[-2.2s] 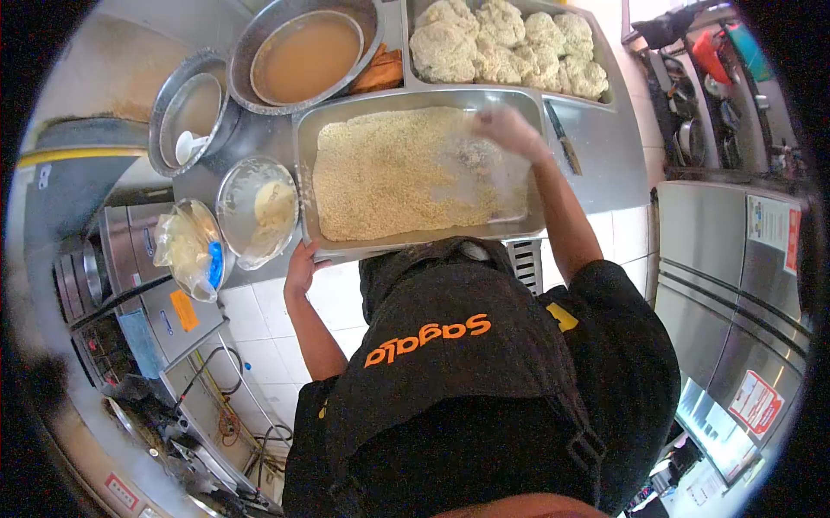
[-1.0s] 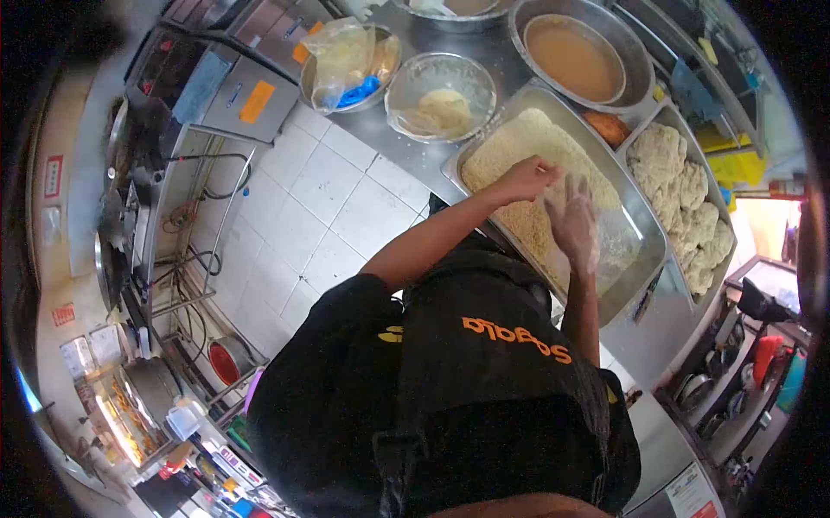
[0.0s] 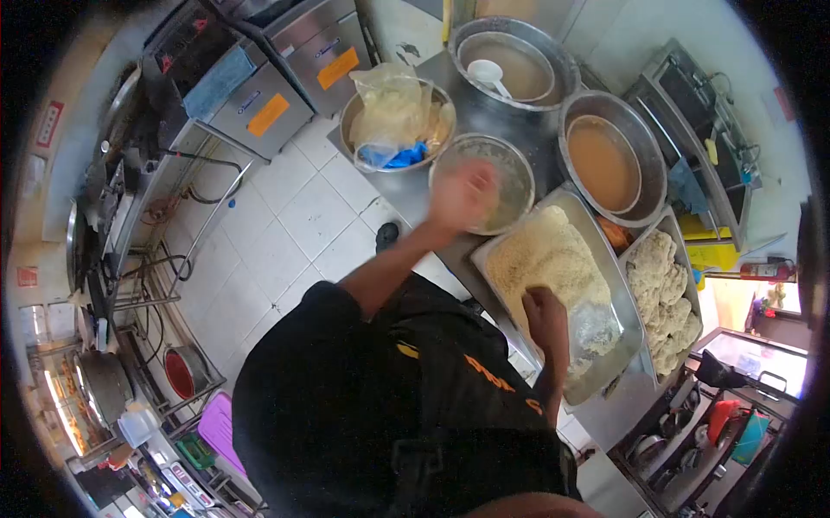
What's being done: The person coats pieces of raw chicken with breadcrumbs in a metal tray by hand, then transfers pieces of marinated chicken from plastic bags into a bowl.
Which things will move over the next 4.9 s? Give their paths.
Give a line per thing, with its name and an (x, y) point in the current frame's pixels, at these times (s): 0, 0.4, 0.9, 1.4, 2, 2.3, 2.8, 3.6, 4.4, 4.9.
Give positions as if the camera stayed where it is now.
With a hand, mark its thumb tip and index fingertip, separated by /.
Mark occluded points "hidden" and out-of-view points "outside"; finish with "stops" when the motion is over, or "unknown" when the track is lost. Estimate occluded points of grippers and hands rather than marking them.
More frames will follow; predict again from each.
clear plastic bag of orange marinated chicken: (441, 124) (441, 124) (441, 124) (441, 124) (441, 124) (422, 114) (420, 118) (380, 87) (391, 107) (385, 99)
empty yellowish plastic bag: (389, 106) (389, 106) (389, 106) (389, 106) (371, 89) (367, 94) (355, 85) (300, 40) stops
left hand: (490, 185)/(489, 178) (350, 128)/(349, 122) (354, 108)/(360, 104) (356, 124)/(365, 122) (394, 136)/(403, 121) (389, 133)/(393, 125) (388, 130)/(392, 123) (365, 100)/(375, 65) (383, 97)/(392, 88) (375, 95)/(373, 84)
right hand: (529, 297)/(533, 294) (347, 157)/(345, 148) (352, 127)/(359, 109) (347, 124)/(353, 95) (435, 116)/(446, 117) (430, 117)/(438, 109) (430, 111)/(439, 108) (375, 68)/(380, 61) (400, 102)/(409, 101) (379, 104)/(393, 94)

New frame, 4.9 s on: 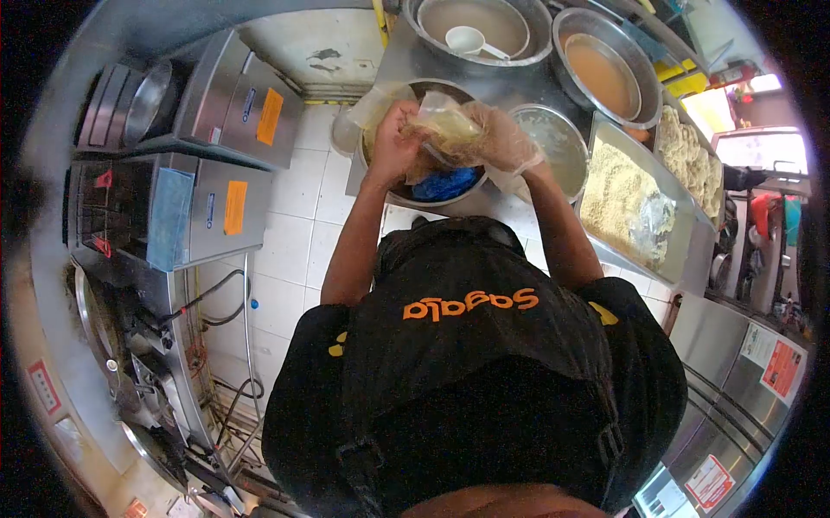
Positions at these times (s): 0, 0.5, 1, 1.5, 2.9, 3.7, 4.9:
clear plastic bag of orange marinated chicken: (447, 132) (449, 127) (455, 128) (477, 116) (437, 124) (423, 19) (420, 127)
left hand: (432, 133)/(423, 121) (426, 110)/(430, 99) (456, 69)/(459, 79) (475, 78)/(469, 70) (398, 106)/(397, 88) (437, 129)/(428, 90) (367, 139)/(399, 112)
right hand: (459, 145)/(461, 125) (456, 141)/(451, 115) (470, 139)/(459, 112) (483, 144)/(467, 106) (448, 160)/(440, 118) (512, 43)/(506, 16) (479, 99)/(478, 90)

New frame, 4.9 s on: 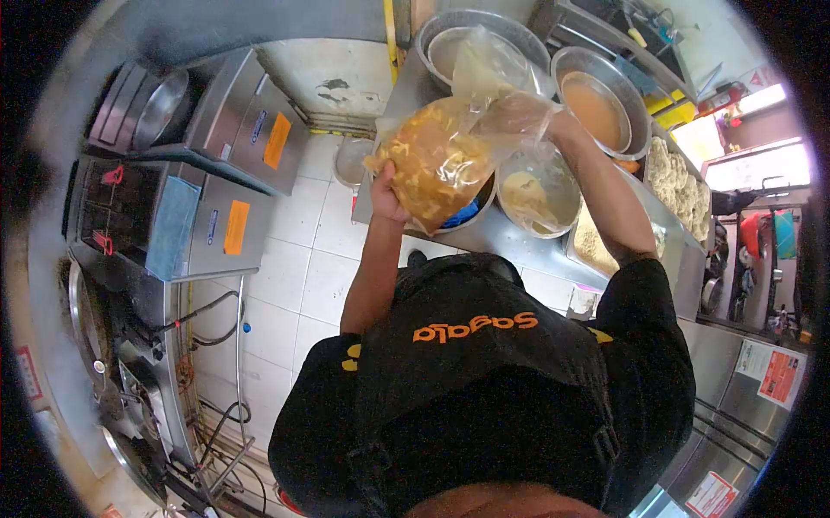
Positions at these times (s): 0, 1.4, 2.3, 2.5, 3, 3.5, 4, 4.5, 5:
clear plastic bag of orange marinated chicken: (444, 149) (440, 158) (436, 166) (434, 160) (430, 164) (417, 143) (422, 146) (419, 154) (437, 161)
marinated chicken piece: hidden hidden hidden (486, 148) (537, 73) (579, 217) (643, 229) (542, 169) hidden
left hand: (386, 161)/(414, 140) (381, 151)/(415, 142) (378, 154)/(413, 143) (364, 153)/(402, 140) (364, 161)/(401, 143) (348, 159)/(382, 137) (350, 158)/(379, 138) (352, 160)/(379, 142) (366, 167)/(391, 152)
right hand: (486, 132)/(485, 123) (460, 152)/(443, 119) (484, 167)/(470, 155) (486, 167)/(465, 150) (547, 61)/(525, 49) (597, 167)/(578, 121) (638, 167)/(626, 125) (540, 173)/(538, 160) (532, 145)/(521, 131)

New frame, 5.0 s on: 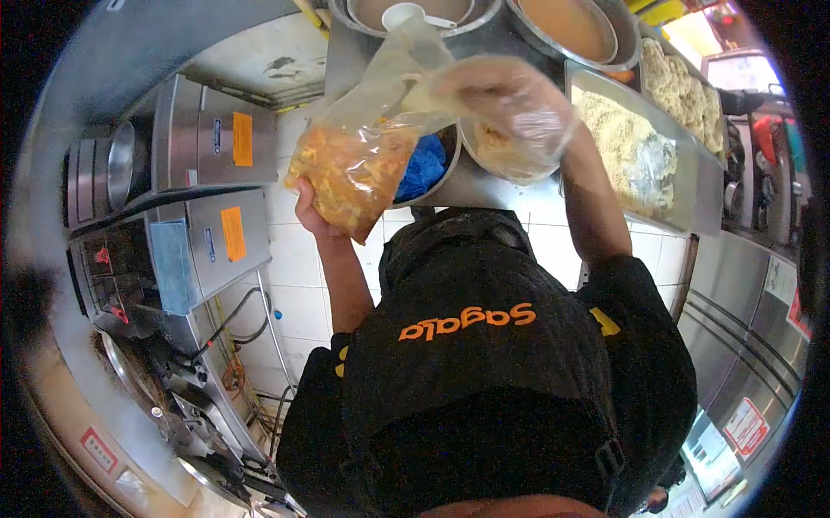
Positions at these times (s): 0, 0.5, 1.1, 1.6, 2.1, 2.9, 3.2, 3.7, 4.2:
clear plastic bag of orange marinated chicken: (359, 155) (380, 163) (362, 155) (369, 153) (393, 143) (388, 151) (399, 112) (379, 132) (386, 136)
left hand: (295, 181)/(320, 148) (325, 157)/(353, 140) (285, 147)/(330, 131) (314, 128)/(332, 120) (339, 114)/(348, 113) (364, 96)/(377, 104) (289, 144)/(372, 106) (323, 118)/(351, 101) (338, 116)/(364, 103)
right hand: (465, 107)/(449, 89) (433, 148)/(434, 141) (416, 136)/(417, 129) (404, 157)/(382, 125) (421, 159)/(404, 138) (436, 168)/(434, 165) (455, 139)/(438, 138) (388, 176)/(379, 159) (408, 177)/(402, 161)

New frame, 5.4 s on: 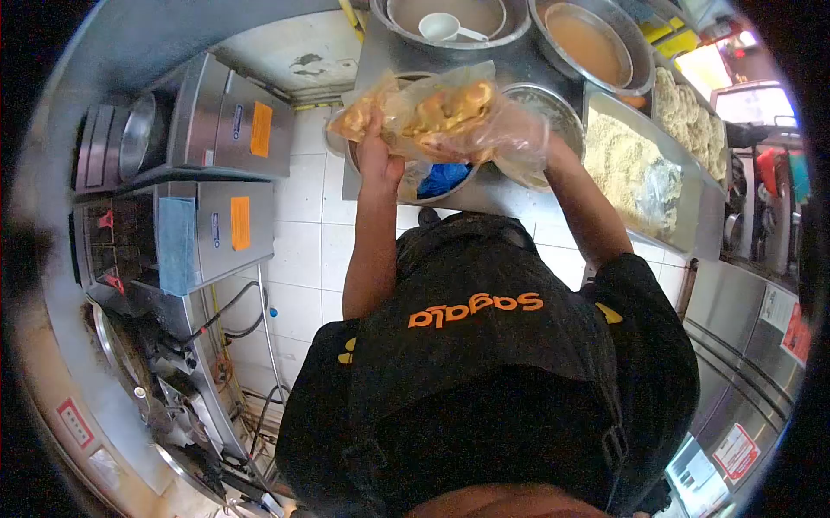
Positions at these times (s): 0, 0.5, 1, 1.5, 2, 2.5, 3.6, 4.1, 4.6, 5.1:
clear plastic bag of orange marinated chicken: (405, 114) (397, 111) (397, 114) (408, 103) (434, 110) (467, 136) (435, 71) (396, 80) (428, 119) (409, 118)
handful of marinated chicken: (450, 111) (546, 106) (531, 126) (536, 133) (536, 133) (536, 133) (536, 133) (536, 133) hidden hidden
handful of marinated chicken: hidden hidden hidden hidden hidden (426, 144) (495, 104) (557, 99) (532, 130) (532, 130)
left hand: (376, 111)/(380, 101) (333, 118)/(351, 99) (329, 123)/(345, 102) (355, 114)/(364, 93) (341, 119)/(343, 99) (412, 125)/(405, 120) (352, 39)/(344, 44) (295, 72)/(284, 81) (398, 143)/(406, 122) (414, 172)/(405, 137)
right hand: (462, 144)/(444, 113) (569, 113)/(555, 88) (542, 108)/(550, 102) (440, 129)/(428, 115) (463, 134)/(448, 113) (446, 162)/(432, 134) (493, 131)/(487, 111) (575, 113)/(557, 94) (554, 128)/(554, 113) (461, 113)/(454, 107)

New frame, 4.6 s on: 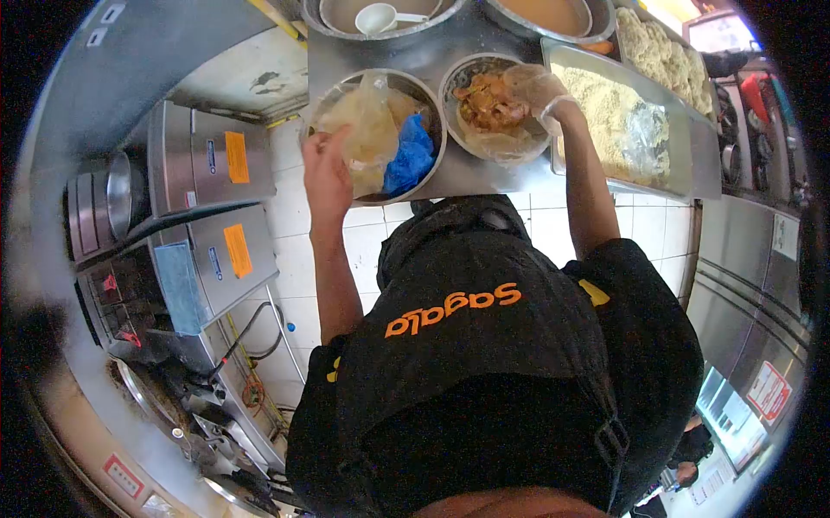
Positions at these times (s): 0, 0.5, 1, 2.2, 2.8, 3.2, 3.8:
clear plastic bag of orange marinated chicken: (361, 127) (359, 121) (343, 123) stops
clear plastic bag with a little chicken: hidden hidden hidden (354, 162) (342, 132) (309, 114) (319, 99)
left hand: (346, 154)/(349, 131) (381, 171)/(364, 139) (361, 158)/(355, 138) (365, 186)/(347, 153) (334, 148)/(318, 139) (291, 116)/(299, 114) (278, 64)/(309, 61)
right hand: (513, 95)/(510, 79) (411, 103)/(403, 98) (394, 116)/(396, 112) (368, 158)/(360, 136) (367, 145)/(360, 127) (324, 99)/(325, 99) (354, 146)/(332, 109)

